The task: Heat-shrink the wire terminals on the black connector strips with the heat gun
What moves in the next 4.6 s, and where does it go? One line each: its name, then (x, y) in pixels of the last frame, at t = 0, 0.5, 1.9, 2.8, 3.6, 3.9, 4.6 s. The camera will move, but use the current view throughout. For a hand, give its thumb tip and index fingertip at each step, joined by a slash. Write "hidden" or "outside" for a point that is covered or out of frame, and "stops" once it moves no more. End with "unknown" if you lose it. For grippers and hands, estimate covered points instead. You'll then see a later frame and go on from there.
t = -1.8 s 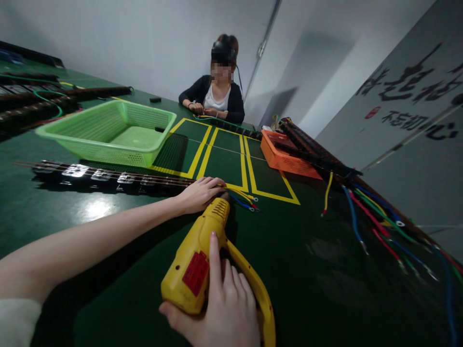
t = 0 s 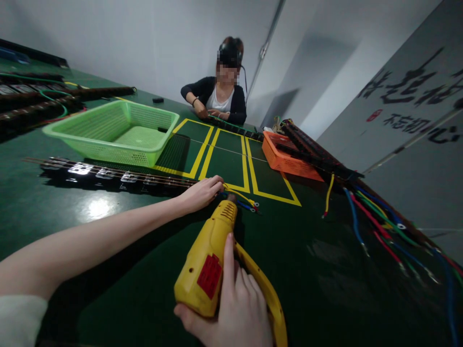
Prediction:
yellow heat gun: (208, 262) (200, 259) (223, 273) (218, 268) (243, 280) (226, 272) (216, 264)
right hand: (182, 300)/(235, 236) (170, 310)/(226, 235) (199, 318)/(249, 251) (194, 324)/(244, 244) (224, 329)/(270, 258) (204, 313)/(253, 248) (190, 317)/(241, 241)

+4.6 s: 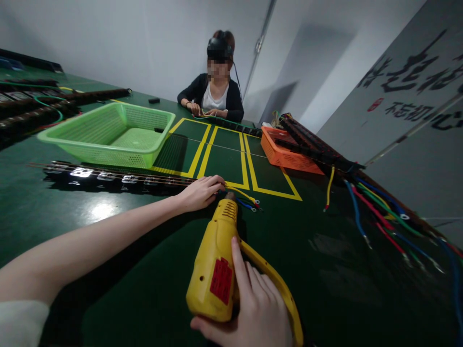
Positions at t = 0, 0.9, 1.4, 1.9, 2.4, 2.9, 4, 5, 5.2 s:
yellow heat gun: (216, 262) (240, 278) (219, 261) (216, 261) (234, 275) (219, 266) (245, 272) (206, 249) (209, 249)
right hand: (191, 316)/(240, 238) (224, 330)/(264, 253) (195, 305)/(244, 239) (193, 310)/(241, 240) (219, 334)/(258, 252) (193, 319)/(244, 246) (221, 324)/(267, 253) (169, 302)/(229, 232) (173, 306)/(231, 233)

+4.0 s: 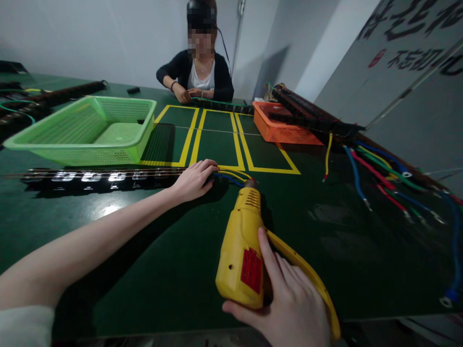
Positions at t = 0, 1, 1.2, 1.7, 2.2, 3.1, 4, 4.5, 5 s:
yellow heat gun: (243, 251) (202, 234) (205, 234) (238, 245) (244, 247) (202, 236) (240, 246) (219, 238) (213, 236)
left hand: (213, 180)/(219, 171) (214, 182)/(220, 171) (214, 182)/(219, 172) (213, 180)/(219, 171) (213, 181)/(220, 172) (214, 183)/(220, 173) (213, 180)/(219, 172) (220, 178)/(222, 175) (223, 170)/(223, 173)
right hand: (224, 300)/(264, 230) (173, 287)/(223, 215) (175, 290)/(226, 215) (216, 302)/(259, 228) (222, 297)/(266, 230) (171, 299)/(221, 218) (217, 295)/(262, 228) (193, 291)/(240, 222) (189, 290)/(235, 217)

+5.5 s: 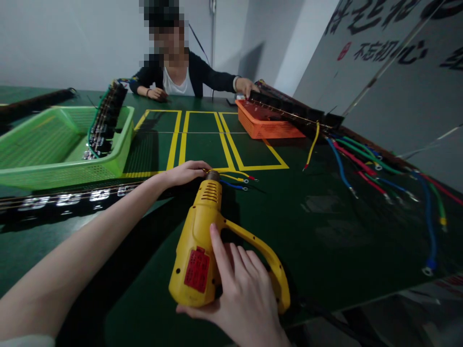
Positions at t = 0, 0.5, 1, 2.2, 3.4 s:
yellow heat gun: (198, 246) (235, 239) (233, 240) (236, 231) (218, 233)
left hand: (209, 173)/(213, 174) (210, 159)/(214, 174) stops
right hand: (174, 316)/(218, 223) (218, 293)/(253, 222) (214, 290)/(252, 221) (216, 281)/(255, 216) (198, 285)/(238, 213)

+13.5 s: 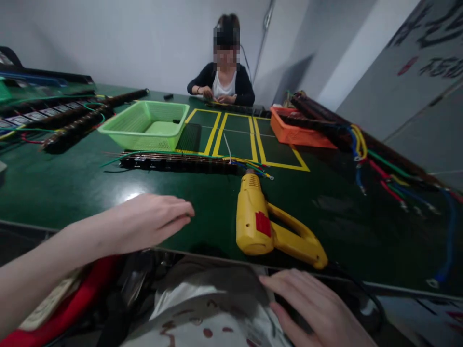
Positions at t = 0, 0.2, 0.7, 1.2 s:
yellow heat gun: (253, 218) (255, 214) (245, 214) (236, 213)
left hand: (187, 220)/(190, 220) (225, 165)/(232, 165) (236, 165)/(238, 160) (237, 165)/(238, 160)
right hand: (275, 304)/(262, 283) (260, 231)/(265, 198) unknown

